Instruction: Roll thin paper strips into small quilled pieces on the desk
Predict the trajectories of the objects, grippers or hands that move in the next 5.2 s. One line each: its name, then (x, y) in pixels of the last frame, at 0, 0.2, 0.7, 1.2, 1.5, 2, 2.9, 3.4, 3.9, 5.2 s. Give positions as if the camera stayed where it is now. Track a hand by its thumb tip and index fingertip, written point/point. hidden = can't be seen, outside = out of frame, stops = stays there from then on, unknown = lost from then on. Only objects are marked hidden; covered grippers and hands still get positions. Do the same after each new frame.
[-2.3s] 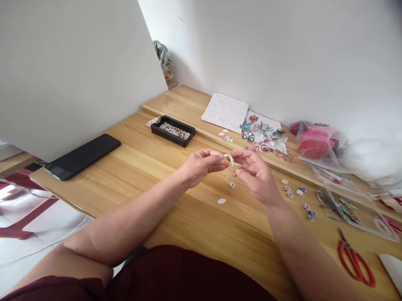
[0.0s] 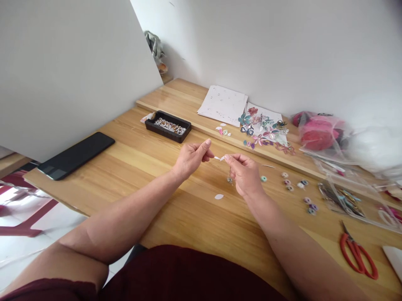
pale green and white paper strip piece: (220, 158) (222, 158) (222, 158) (224, 158) (221, 159) (223, 158) (224, 156) (220, 149) (220, 149) (225, 154)
left hand: (213, 140)/(214, 156) (219, 146)/(220, 150) (221, 153)/(219, 151) (224, 153)/(220, 159) (216, 146)/(219, 156) (226, 159)/(220, 160) (221, 154)/(214, 158) (217, 148)/(210, 151) (217, 146)/(209, 151) (221, 150)/(213, 155)
right hand: (224, 154)/(226, 159) (224, 154)/(228, 160) (227, 154)/(229, 159) (224, 156)/(228, 162) (224, 156)/(227, 162) (224, 156)/(227, 162) (228, 155)/(223, 158) (217, 164)/(221, 168) (224, 162)/(223, 162) (217, 161)/(223, 163)

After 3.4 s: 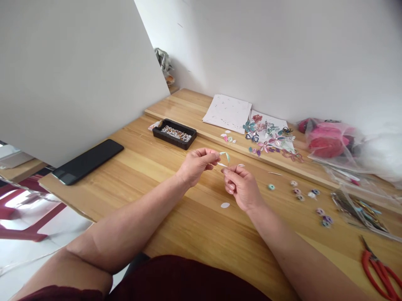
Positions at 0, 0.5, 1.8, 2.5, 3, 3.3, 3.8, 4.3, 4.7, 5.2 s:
pale green and white paper strip piece: (225, 156) (226, 156) (231, 161) (235, 177) (232, 162) (235, 173) (235, 163) (234, 172) (235, 166) (233, 168)
left hand: (223, 154)/(216, 158) (223, 153)/(215, 158) (227, 157)/(219, 162) (233, 172)/(223, 174) (230, 159)/(219, 163) (233, 166)/(221, 170) (231, 160)/(221, 164) (233, 167)/(222, 170) (231, 163)/(222, 166) (231, 164)/(221, 166)
right hand: (223, 171)/(227, 175) (230, 169)/(229, 169) (223, 168)/(229, 170) (232, 156)/(232, 159) (228, 182)/(234, 188) (238, 165)/(237, 167) (227, 172)/(235, 175) (232, 163)/(232, 168) (229, 163)/(236, 166) (233, 176)/(236, 182)

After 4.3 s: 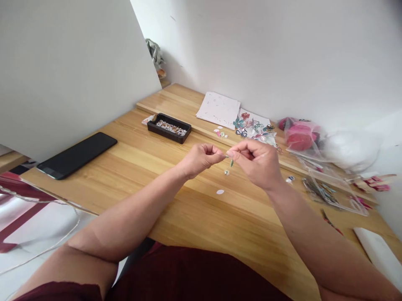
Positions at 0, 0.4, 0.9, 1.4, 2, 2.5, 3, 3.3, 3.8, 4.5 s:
pale green and white paper strip piece: (231, 161) (231, 156) (230, 157) (232, 155) (228, 154) (233, 157) (229, 149) (228, 149) (229, 153) (231, 159)
left hand: (230, 156)/(219, 159) (229, 152)/(220, 156) (228, 154)/(218, 156) (230, 152)/(220, 155) (227, 151)/(217, 155) (231, 153)/(220, 158) (226, 147)/(220, 151) (222, 147)/(218, 150) (225, 151)/(221, 153) (227, 154)/(222, 156)
right hand: (230, 152)/(230, 157) (226, 153)/(231, 156) (231, 163)/(233, 169) (228, 153)/(233, 157) (237, 159)/(238, 162) (224, 150)/(228, 152) (225, 161)/(231, 166) (220, 163)/(226, 168) (225, 156)/(226, 146) (230, 156)/(226, 156)

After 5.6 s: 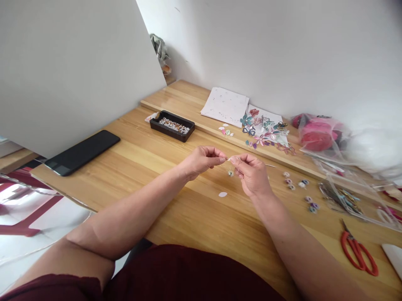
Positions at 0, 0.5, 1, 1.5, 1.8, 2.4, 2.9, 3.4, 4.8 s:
left hand: (231, 160)/(225, 159) (231, 160)/(226, 159) (233, 159)/(227, 160) (232, 157)/(224, 161) (224, 149)/(226, 156) (232, 158)/(225, 160) (232, 158)/(224, 160) (227, 149)/(220, 153) (228, 155)/(220, 157)

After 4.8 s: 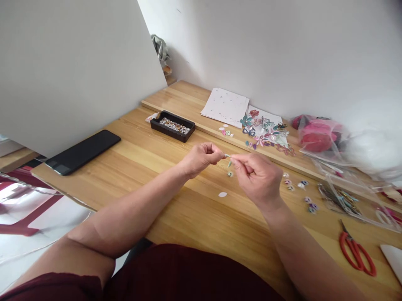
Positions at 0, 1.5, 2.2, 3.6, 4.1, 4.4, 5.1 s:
right hand: (236, 160)/(232, 160) (241, 156)/(237, 157) (225, 166)/(228, 166) (231, 158)/(231, 159) (231, 156)/(235, 161) (232, 157)/(233, 162) (230, 159)/(230, 159)

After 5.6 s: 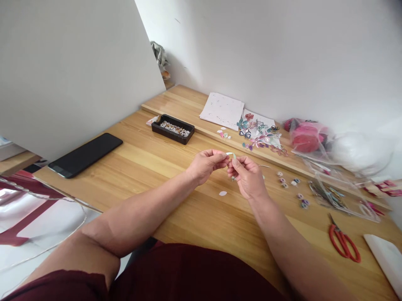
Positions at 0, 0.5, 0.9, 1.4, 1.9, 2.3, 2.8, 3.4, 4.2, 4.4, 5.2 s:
right hand: (231, 159)/(234, 163) (236, 159)/(235, 157) (233, 159)/(235, 164) (233, 158)/(237, 164) (231, 163)/(233, 158) (231, 166)/(228, 168) (237, 165)/(231, 163) (236, 151)/(232, 153) (234, 157)/(234, 161) (232, 150)/(234, 152) (234, 148)/(236, 152)

